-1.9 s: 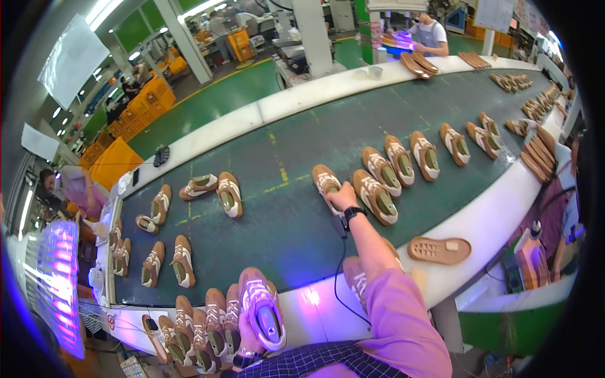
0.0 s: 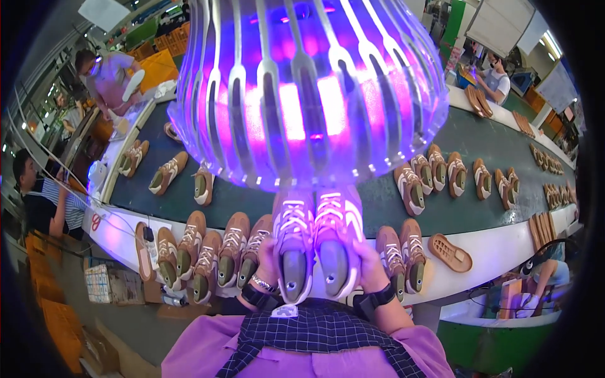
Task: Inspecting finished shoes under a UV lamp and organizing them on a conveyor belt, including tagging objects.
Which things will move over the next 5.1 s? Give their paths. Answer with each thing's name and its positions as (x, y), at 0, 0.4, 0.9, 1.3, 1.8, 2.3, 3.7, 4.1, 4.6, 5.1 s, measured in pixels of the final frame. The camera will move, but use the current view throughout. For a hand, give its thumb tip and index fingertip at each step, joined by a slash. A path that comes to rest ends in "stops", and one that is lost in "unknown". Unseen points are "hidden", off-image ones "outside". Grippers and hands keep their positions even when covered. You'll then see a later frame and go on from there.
brown sneaker with white stripes: (293, 244) (282, 223) hidden hidden hidden (301, 247) (264, 180) stops
brown sneaker with white stripes: (337, 241) (373, 224) (385, 237) (383, 236) (381, 235) (379, 235) (338, 133) stops
brown sneaker with white stripes: (409, 189) (409, 189) (409, 189) (409, 189) (409, 189) (409, 189) (409, 189) (398, 181) (357, 198) (311, 225)
brown sneaker with white stripes: (422, 173) (422, 173) (422, 173) (422, 173) (422, 173) (422, 173) (422, 173) (422, 173) (422, 173) (408, 166)
left hand: (269, 240)/(295, 231) (265, 219)/(280, 208) (266, 222)/(281, 212) (268, 222)/(283, 215) (269, 223)/(284, 215) (268, 222)/(282, 216) (287, 229)/(291, 229) (309, 230)/(313, 231) (323, 214)/(329, 212) (287, 229)/(308, 231)
right hand: (355, 245)/(341, 224) (374, 226)/(371, 213) (373, 229)/(368, 225) (372, 231)/(368, 221) (370, 234)/(366, 226) (373, 235)/(372, 226) (343, 154)/(339, 156) (394, 194)/(406, 195) (354, 228)/(347, 220) (401, 178)/(414, 175)

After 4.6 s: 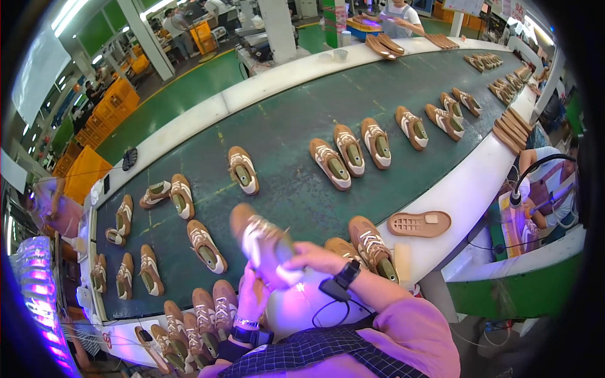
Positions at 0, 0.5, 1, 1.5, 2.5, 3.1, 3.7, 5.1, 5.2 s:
brown sneaker with white stripes: (266, 246) (241, 288) (246, 285) (248, 324) (244, 313) (252, 326) (221, 299) hidden hidden
brown sneaker with white stripes: (330, 163) (327, 161) (321, 193) (290, 292) (289, 292) (292, 315) (297, 267) hidden hidden
left hand: (249, 271)/(259, 261) (229, 295)/(252, 285) (236, 294)/(260, 280) (222, 307)/(257, 286) (219, 300)/(239, 276) (231, 314)/(247, 292) (209, 298)/(219, 276) (219, 293)/(228, 281) (219, 293)/(228, 281)
right hand: (288, 267)/(281, 259) (329, 175)/(342, 164) (329, 194)/(325, 194) (317, 304)/(302, 266) (302, 271)/(286, 257) (316, 306)/(283, 288) (314, 265)/(299, 247) (315, 263)/(307, 254) (315, 263)/(307, 254)

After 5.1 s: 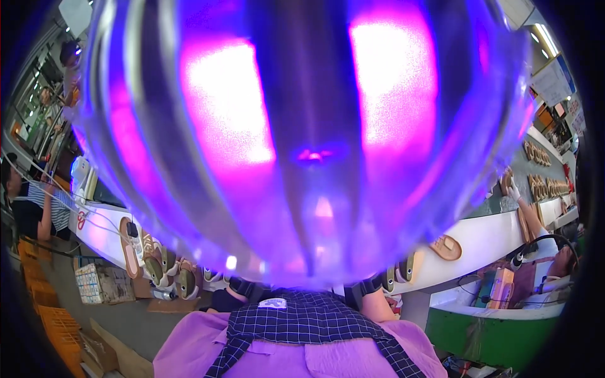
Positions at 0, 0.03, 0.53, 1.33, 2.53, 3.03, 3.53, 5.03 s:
brown sneaker with white stripes: hidden hidden hidden hidden (347, 232) (333, 163) (325, 107) hidden
brown sneaker with white stripes: (273, 254) (273, 254) (273, 254) (273, 254) (273, 254) (273, 254) (273, 254) (313, 228)
brown sneaker with white stripes: (400, 154) (400, 154) (400, 154) (400, 154) (400, 154) (400, 154) (388, 145) (355, 223)
left hand: (252, 212)/(265, 205) (252, 212)/(265, 204) (251, 213)/(263, 206) (251, 213)/(264, 206) (242, 172)/(263, 168) (245, 207)/(251, 209) (262, 259)/(256, 247) (306, 274)/(304, 216)
right hand: (362, 220)/(356, 211) (362, 220)/(356, 210) (362, 225)/(358, 216) (361, 224)/(356, 214) (362, 234)/(347, 225) (354, 160)/(339, 152) (377, 149)/(391, 149) (370, 266)/(358, 226)

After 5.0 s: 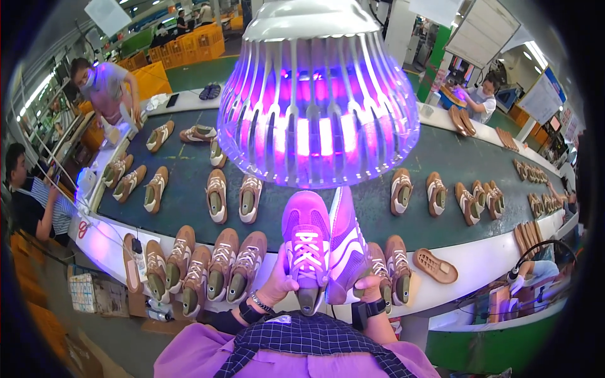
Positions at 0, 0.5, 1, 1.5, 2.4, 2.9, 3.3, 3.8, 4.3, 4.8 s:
brown sneaker with white stripes: (306, 248) (287, 250) (303, 273) (300, 258) (281, 245) (289, 257) (283, 237) (276, 215) (270, 196) (270, 196)
brown sneaker with white stripes: (346, 246) (321, 246) (341, 271) (367, 244) (362, 249) (362, 255) (387, 260) (361, 248) (340, 238) (322, 141)
left hand: (298, 288)/(299, 239) (280, 263)/(285, 235) (280, 254)/(288, 231) (282, 249)/(291, 238) (270, 245)/(276, 239) (269, 246)/(275, 241) (266, 247)/(270, 240) (265, 218)/(275, 213) (248, 233)/(251, 232) (269, 247)/(272, 249)
right hand: (361, 285)/(349, 250) (334, 269)/(343, 229) (361, 253)/(340, 238) (376, 249)/(367, 236) (371, 248)/(365, 239) (369, 249)/(364, 241) (370, 252)/(365, 247) (370, 260)/(358, 253) (362, 228)/(345, 223) (358, 177)/(368, 174)

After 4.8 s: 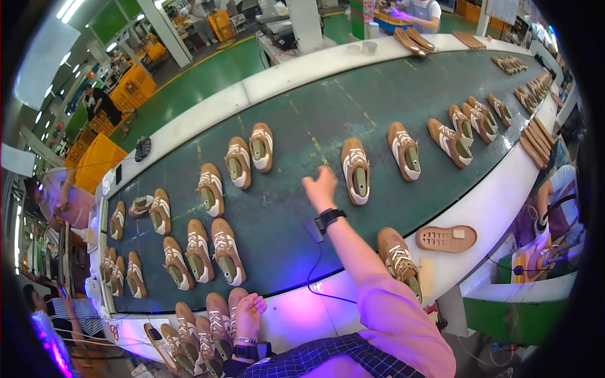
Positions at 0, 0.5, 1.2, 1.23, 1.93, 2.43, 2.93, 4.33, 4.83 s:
brown sneaker with white stripes: (372, 277) (372, 277) (372, 277) (372, 277) (351, 297) (315, 316) (331, 279) hidden hidden
brown sneaker with white stripes: (355, 170) (341, 192) (247, 320) (248, 320) (257, 331) (261, 343) (232, 320) hidden hidden
left hand: (249, 297)/(254, 295) (269, 290)/(274, 286) (234, 318)/(259, 303) (235, 319)/(260, 302) (250, 328)/(267, 303) (249, 325)/(263, 300) (223, 307)/(233, 288) (238, 305)/(246, 291) (242, 304)/(250, 291)
right hand: (309, 177)/(321, 166) (337, 197)/(343, 192) (377, 298)/(386, 282) (379, 301)/(387, 285) (349, 316)/(352, 289) (334, 335)/(306, 299) (339, 282)/(329, 261) (341, 279)/(331, 268) (343, 279)/(333, 268)

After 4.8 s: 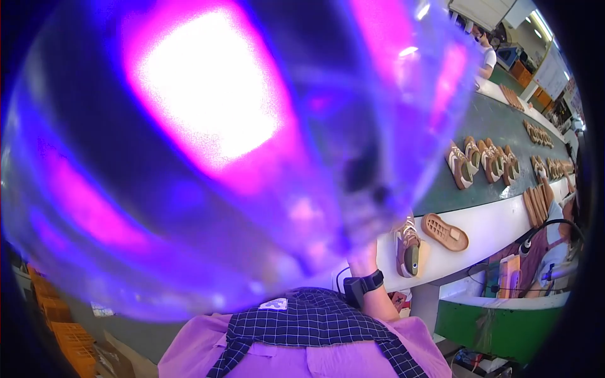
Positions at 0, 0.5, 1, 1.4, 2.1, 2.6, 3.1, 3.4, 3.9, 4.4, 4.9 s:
brown sneaker with white stripes: hidden hidden (370, 219) (360, 222) (373, 251) (370, 250) (367, 251) (370, 249) (372, 249) (368, 252) (365, 249)
brown sneaker with white stripes: hidden (289, 223) (284, 224) (279, 225) (282, 248) (282, 258) stops
brown sneaker with white stripes: (246, 244) (246, 244) (246, 244) (246, 244) (246, 244) (246, 244) (251, 257) (244, 259) (246, 258) (236, 262) (234, 263)
left hand: (258, 220)/(267, 213) (260, 219)/(269, 212) (256, 219)/(262, 210) (261, 223)/(269, 214) (266, 249)/(274, 248) (249, 273)/(235, 255) (256, 271)/(236, 257) (246, 263)/(245, 251) (254, 255)/(251, 243) (268, 280)/(255, 255) (270, 288)/(265, 268)

